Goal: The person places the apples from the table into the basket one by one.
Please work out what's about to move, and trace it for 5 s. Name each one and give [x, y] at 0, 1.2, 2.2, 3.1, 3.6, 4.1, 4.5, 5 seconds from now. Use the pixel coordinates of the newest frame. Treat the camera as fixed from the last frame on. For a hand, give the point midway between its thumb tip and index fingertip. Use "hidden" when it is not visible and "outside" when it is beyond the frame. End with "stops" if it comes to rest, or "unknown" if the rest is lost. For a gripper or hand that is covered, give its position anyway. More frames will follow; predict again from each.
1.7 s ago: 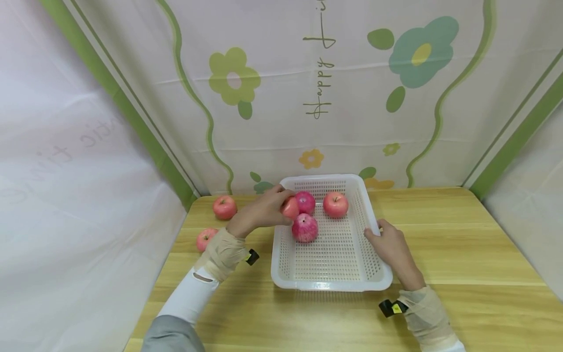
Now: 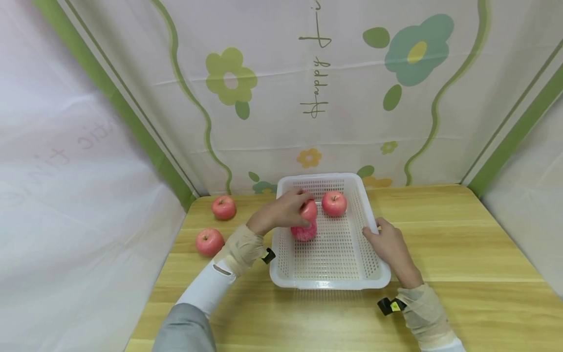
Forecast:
red-yellow apple: [307, 210] [320, 214] [332, 220] [338, 225] stops
left hand: [314, 213] [327, 216] [338, 225] [345, 226] [346, 228] stops

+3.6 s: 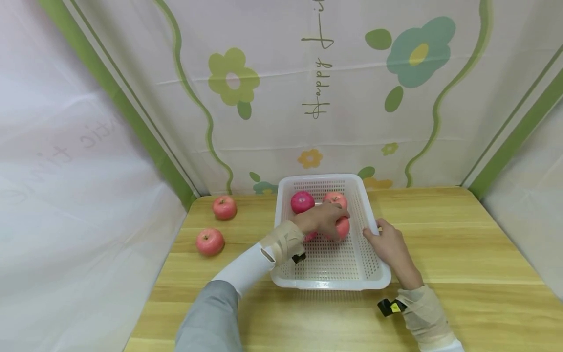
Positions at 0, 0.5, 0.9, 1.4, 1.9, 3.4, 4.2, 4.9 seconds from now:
left hand: [347, 229] [348, 231] [349, 230] [350, 229] [344, 222] [300, 198] [270, 187] [245, 186]

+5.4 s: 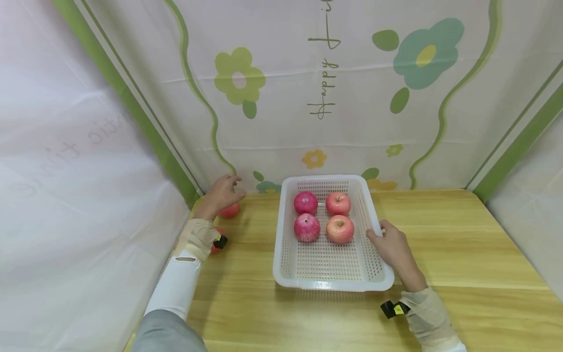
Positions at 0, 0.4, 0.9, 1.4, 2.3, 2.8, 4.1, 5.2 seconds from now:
left hand: [241, 187] [236, 189] [235, 193] [232, 196] stops

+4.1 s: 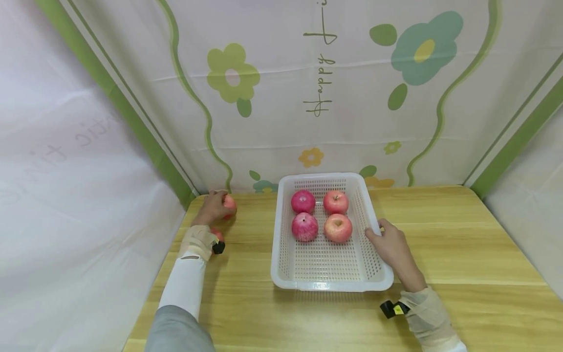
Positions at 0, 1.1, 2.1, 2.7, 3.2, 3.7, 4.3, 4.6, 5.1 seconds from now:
pinkish-red apple: [225, 203] [226, 201] [227, 196] [233, 193] [239, 190] [245, 191] [252, 190] [256, 190] [266, 191]
left hand: [228, 202] [229, 200] [230, 193] [236, 190] [243, 189] [249, 189] [256, 190] [260, 190] [270, 190]

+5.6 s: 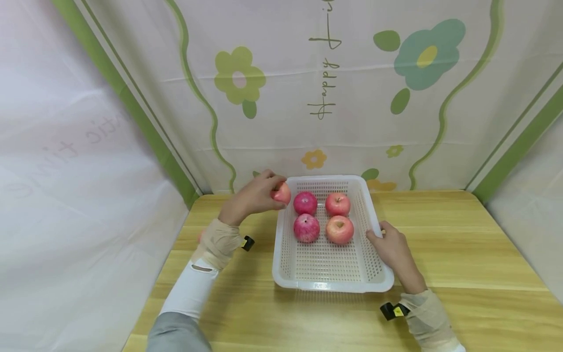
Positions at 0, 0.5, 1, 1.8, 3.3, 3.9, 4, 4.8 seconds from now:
pinkish-red apple: [281, 194] [289, 194] [299, 198] [315, 210] [339, 241] [343, 248] [344, 249] [347, 258]
left hand: [285, 193] [295, 195] [305, 200] [320, 214] [347, 246] [351, 251] [351, 252] [353, 263]

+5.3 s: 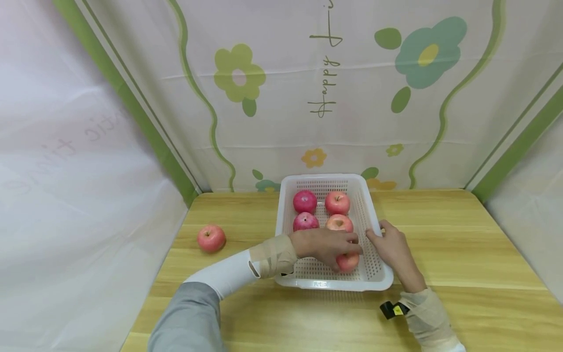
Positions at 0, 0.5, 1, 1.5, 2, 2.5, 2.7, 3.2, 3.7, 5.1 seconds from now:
left hand: [352, 266] [353, 266] [355, 266] [355, 262] [352, 252] [334, 234] [324, 224] [295, 214] [270, 211] [217, 225]

